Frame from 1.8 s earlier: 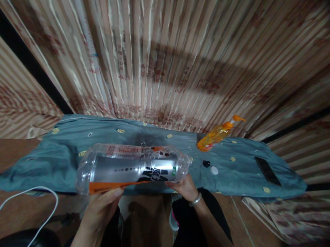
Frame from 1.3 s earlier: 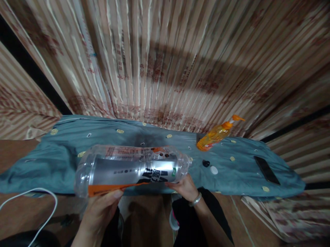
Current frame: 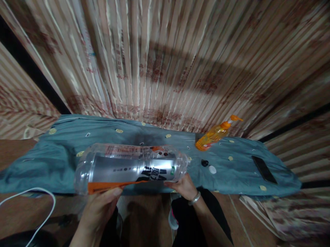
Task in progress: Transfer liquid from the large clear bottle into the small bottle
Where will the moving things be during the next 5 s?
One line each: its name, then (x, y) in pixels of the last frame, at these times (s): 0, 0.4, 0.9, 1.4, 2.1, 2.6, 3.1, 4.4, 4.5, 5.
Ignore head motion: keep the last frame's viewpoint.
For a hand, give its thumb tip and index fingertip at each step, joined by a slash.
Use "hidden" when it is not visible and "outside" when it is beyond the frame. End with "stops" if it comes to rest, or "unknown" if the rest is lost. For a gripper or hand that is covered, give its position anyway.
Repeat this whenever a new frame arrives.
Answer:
left hand: (124, 183)/(122, 168) (122, 183)/(117, 163) (123, 183)/(117, 174) (122, 183)/(115, 171) (122, 185)/(120, 177) (121, 184)/(125, 173) (120, 186)/(115, 168) (125, 185)/(119, 177) (125, 184)/(120, 177) (124, 181)/(123, 170)
right hand: (166, 180)/(165, 169) (165, 182)/(166, 174) (165, 181)/(167, 172) (165, 181)/(166, 173) (165, 182)/(166, 173) (165, 182)/(166, 172) (165, 181)/(165, 171) (165, 181)/(166, 174) stops

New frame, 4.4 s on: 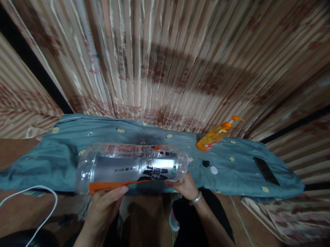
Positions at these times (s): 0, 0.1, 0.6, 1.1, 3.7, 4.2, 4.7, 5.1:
left hand: (127, 183)/(121, 175) (127, 182)/(122, 175) (126, 179)/(125, 168) (128, 180)/(124, 168) (127, 181)/(126, 178) (128, 181)/(127, 174) (128, 182)/(127, 169) (128, 182)/(127, 176)

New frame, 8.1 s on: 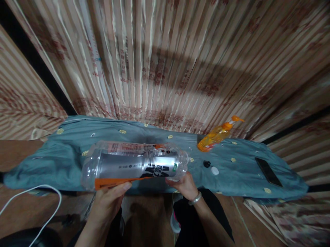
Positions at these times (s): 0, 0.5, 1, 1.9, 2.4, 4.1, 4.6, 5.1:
left hand: (131, 179)/(128, 173) (131, 179)/(127, 165) (130, 178)/(129, 165) (131, 178)/(129, 168) (132, 178)/(129, 164) (128, 179)/(120, 172) (128, 179)/(119, 172) (131, 176)/(125, 173)

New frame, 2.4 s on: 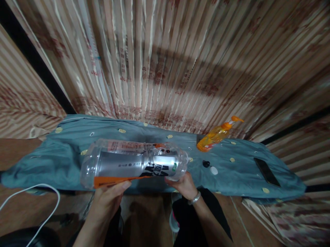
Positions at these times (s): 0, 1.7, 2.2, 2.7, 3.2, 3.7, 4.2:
left hand: (131, 177)/(128, 163) (128, 179)/(119, 171) (127, 178)/(118, 171) (130, 176)/(124, 173) (128, 179)/(119, 162) (128, 182)/(117, 171) (127, 182)/(121, 166)

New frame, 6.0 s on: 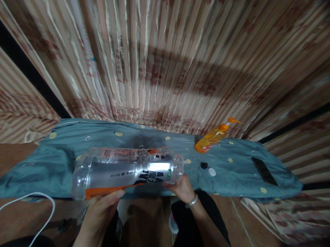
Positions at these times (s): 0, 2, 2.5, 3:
left hand: (124, 187)/(113, 174) (125, 186)/(115, 167) stops

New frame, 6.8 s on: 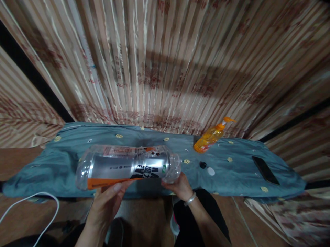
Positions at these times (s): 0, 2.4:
large clear plastic bottle with silver and orange label: (128, 166) (125, 173)

